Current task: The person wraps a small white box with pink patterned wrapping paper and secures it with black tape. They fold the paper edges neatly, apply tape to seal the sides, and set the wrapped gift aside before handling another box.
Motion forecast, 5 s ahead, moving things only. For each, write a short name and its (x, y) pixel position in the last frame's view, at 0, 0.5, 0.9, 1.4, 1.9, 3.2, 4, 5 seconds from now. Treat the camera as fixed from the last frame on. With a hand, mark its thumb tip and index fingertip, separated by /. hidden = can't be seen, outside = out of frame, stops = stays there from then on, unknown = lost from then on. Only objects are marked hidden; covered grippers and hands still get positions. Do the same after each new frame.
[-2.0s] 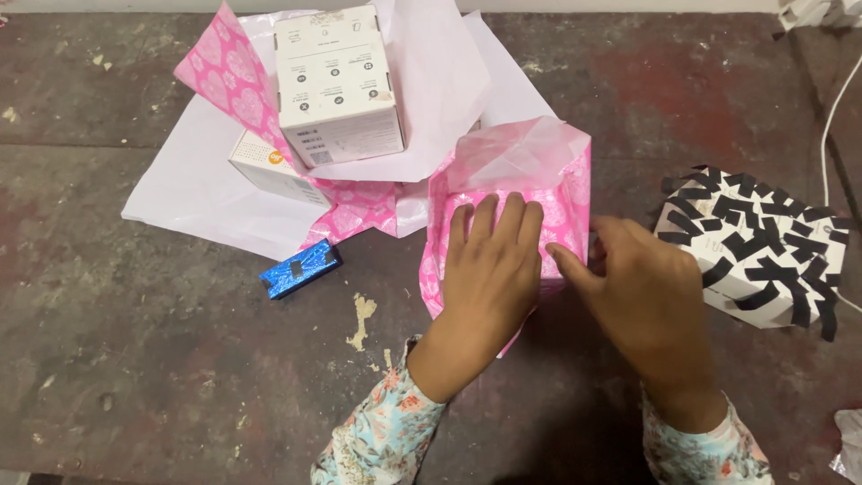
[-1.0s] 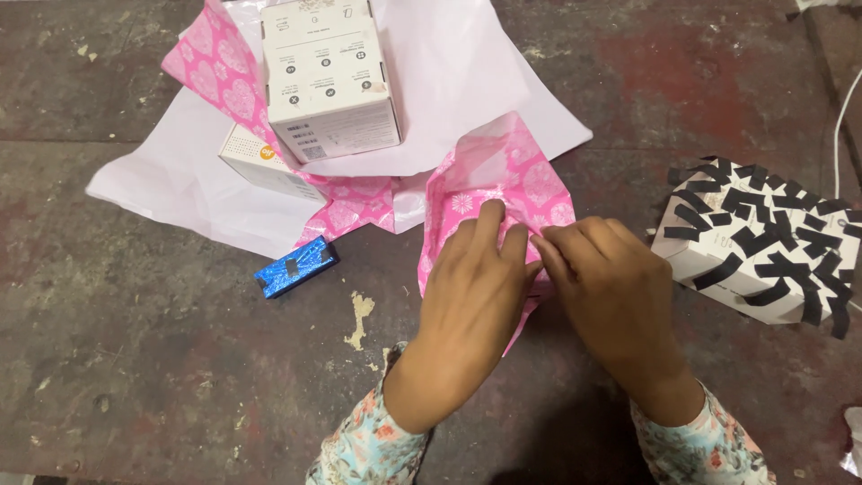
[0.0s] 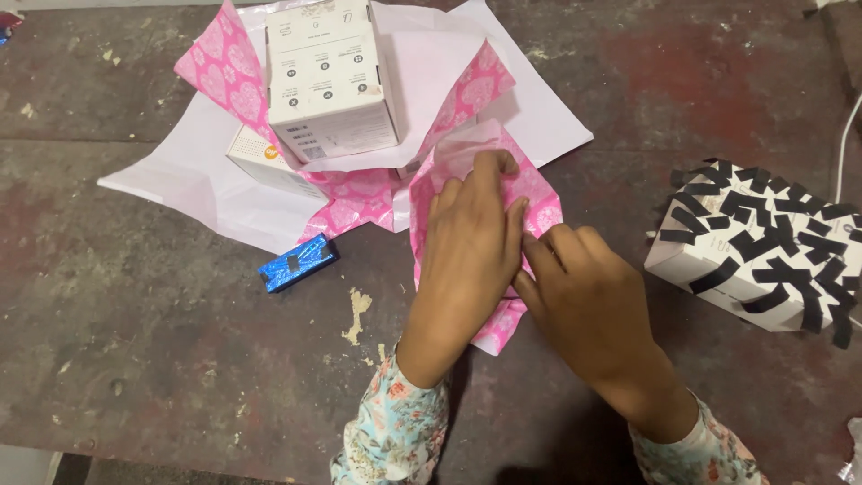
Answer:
small box wrapped in pink heart-patterned paper: (489, 229) (493, 232) (486, 230) (486, 234) (479, 234) (467, 240) (475, 241) (476, 244)
left hand: (521, 202)/(508, 170) (500, 190)/(498, 156) (488, 267)/(501, 221) (472, 254)/(478, 234) (475, 263)/(484, 233) (448, 230)/(456, 189) (417, 233)/(424, 171) (440, 230)/(384, 135)
right hand: (514, 273)/(525, 247) (511, 281)/(525, 243) (505, 304)/(521, 259) (547, 311)/(551, 266) (570, 339)/(550, 272) (456, 324)/(481, 206) (440, 323)/(470, 205) (439, 323)/(475, 205)

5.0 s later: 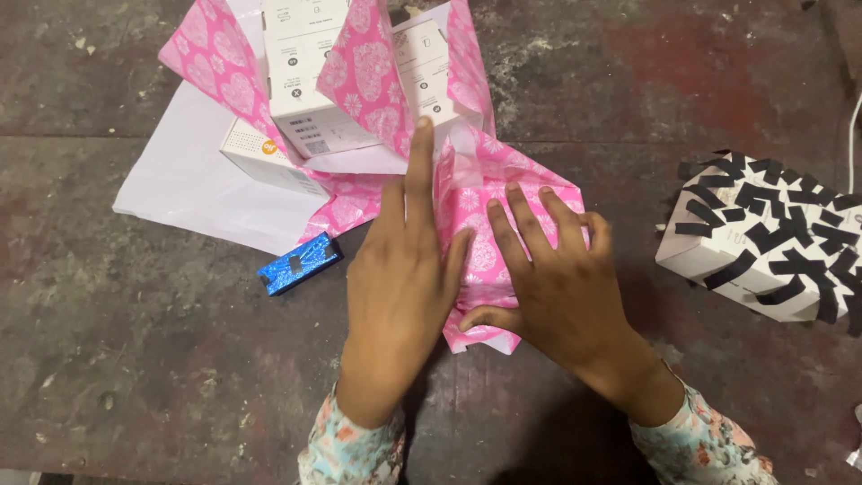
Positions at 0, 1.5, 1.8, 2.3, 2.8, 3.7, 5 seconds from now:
left hand: (467, 232)/(414, 133) (466, 266)/(467, 246) (474, 271)/(479, 244) (485, 293)/(486, 238) (482, 289)/(487, 267) (481, 271)/(482, 253) (483, 263)/(489, 242)
right hand: (462, 326)/(500, 205) (471, 321)/(500, 219) (474, 314)/(499, 225) (504, 314)/(508, 242) (507, 188)/(488, 171) (510, 296)/(522, 234) (516, 232)/(528, 229)

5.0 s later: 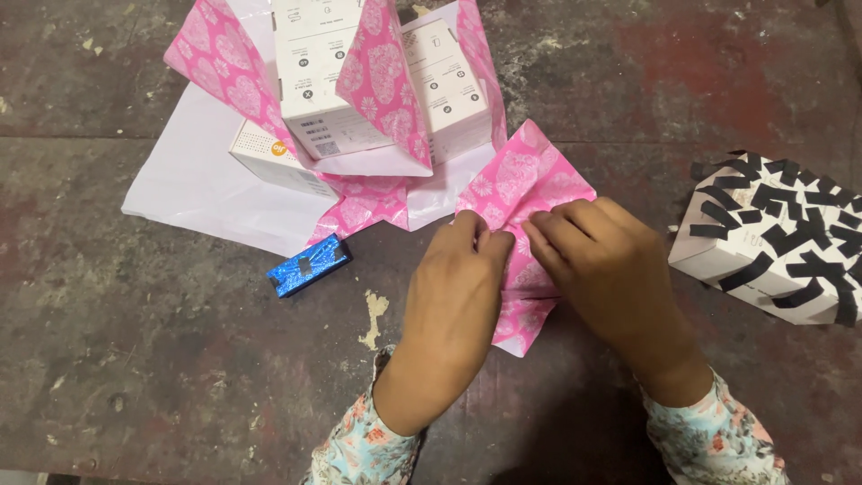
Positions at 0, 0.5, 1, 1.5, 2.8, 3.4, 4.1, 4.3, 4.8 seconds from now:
small box wrapped in pink heart-patterned paper: (525, 236) (522, 236) (524, 241) (526, 242) (532, 252) (530, 255) (526, 250) (527, 250) (531, 257)
left hand: (495, 260)/(502, 239) (499, 259)/(503, 238) (497, 265)/(505, 218) (497, 272)/(505, 239) (502, 255)/(517, 220) (493, 252)/(517, 217) (474, 262)/(510, 223) (483, 267)/(518, 221) (494, 261)/(515, 231)
right hand: (529, 230)/(541, 226) (520, 234)/(534, 213) (526, 265)/(516, 218) (509, 282)/(520, 222) (515, 325)/(537, 242) (569, 233)/(575, 211) (568, 228)/(540, 199) (571, 228)/(548, 201) (541, 179)/(557, 158)

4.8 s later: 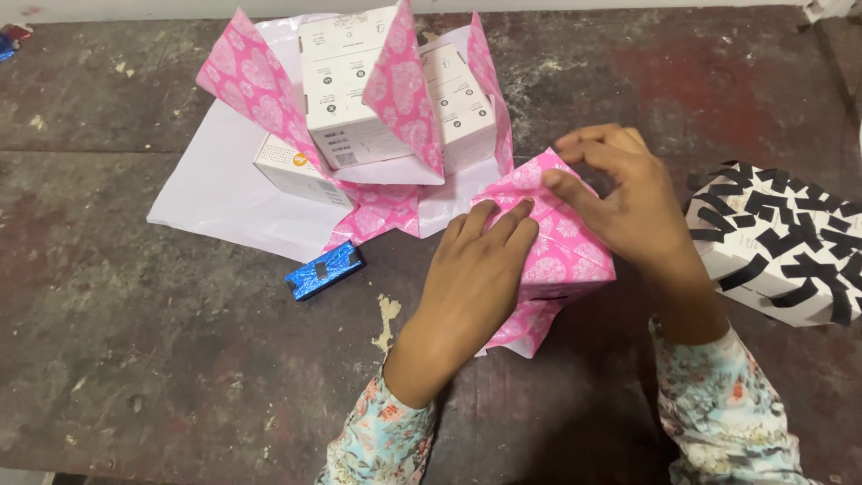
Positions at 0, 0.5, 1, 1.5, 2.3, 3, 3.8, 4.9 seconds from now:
left hand: (506, 254)/(526, 226) (511, 251)/(526, 226) (510, 253)/(526, 231) (510, 251)/(529, 228) (514, 258)/(529, 228) (509, 254)/(536, 211) (496, 260)/(513, 223) (495, 283)/(535, 239)
right hand: (550, 178)/(564, 159) (547, 158)/(545, 145) (535, 182)/(532, 172) (558, 112)/(550, 128) (548, 163)/(542, 165) (548, 180)/(541, 174) (539, 226)/(538, 220) (557, 288)/(569, 222)

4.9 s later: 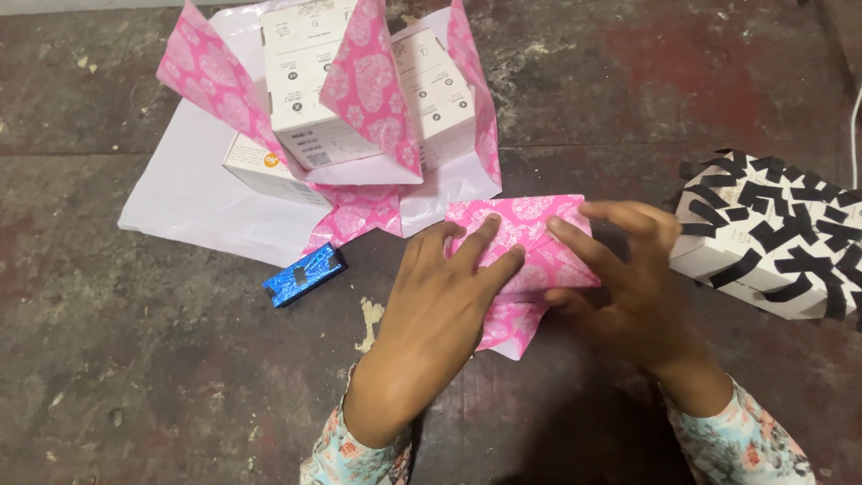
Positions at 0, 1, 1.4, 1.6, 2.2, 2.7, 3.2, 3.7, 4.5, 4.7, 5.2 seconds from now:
strip of black tape: (698, 229) (703, 223) (696, 216) (704, 206) (551, 236) (526, 244) (528, 253) (528, 255) (532, 257) (529, 252) (523, 251)
left hand: (473, 295)/(513, 247) (476, 288)/(519, 250) (480, 291)/(517, 253) (477, 292)/(517, 253) (473, 300)/(520, 252) (474, 298)/(517, 251) (492, 283)/(519, 234) (489, 271)/(516, 233) (489, 291)/(520, 245) (488, 293)/(529, 249) (471, 303)/(508, 255)
right hand: (538, 299)/(550, 229) (688, 247)/(718, 214) (709, 221)/(721, 215) (703, 208)/(723, 216) (567, 233)/(558, 220) (545, 255)/(528, 241) (566, 276)/(522, 244) (587, 301)/(537, 268) (609, 228)/(585, 215) (611, 226)/(587, 214) (571, 316)/(571, 147)

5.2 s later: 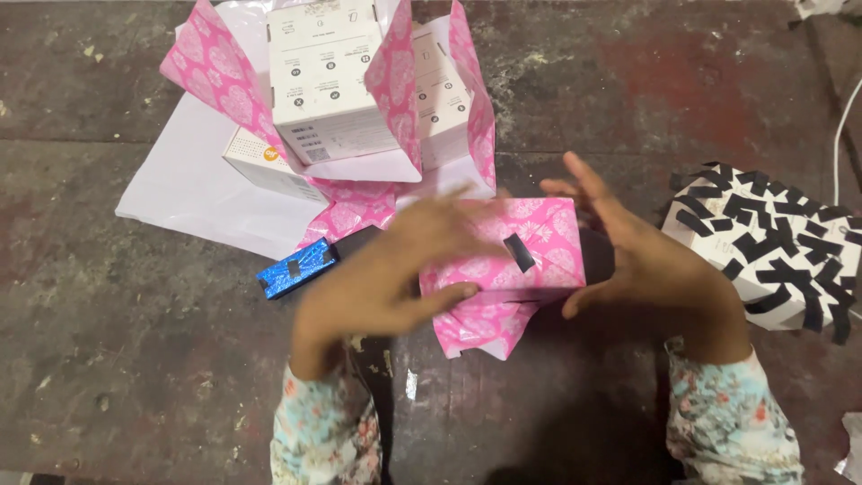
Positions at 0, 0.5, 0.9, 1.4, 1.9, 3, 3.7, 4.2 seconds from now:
small box wrapped in pink heart-patterned paper: (505, 256) (509, 258) (519, 106) (571, 139) (517, 250) (515, 239) stops
strip of black tape: (519, 252) (510, 184) hidden hidden hidden hidden hidden hidden
left hand: (466, 300)/(504, 255) (452, 255)/(441, 133) (438, 200)/(430, 143) (437, 226)/(360, 99) (473, 350)/(495, 223) (528, 294)/(515, 280) (538, 323)/(534, 287) (516, 263)/(514, 251)
right hand: (562, 318)/(569, 154) (628, 246)/(636, 107) (528, 261)/(533, 203) (574, 201)/(566, 152) (548, 302)/(522, 195) (569, 317)/(568, 261) (547, 302)/(563, 280) (538, 343)/(542, 329)

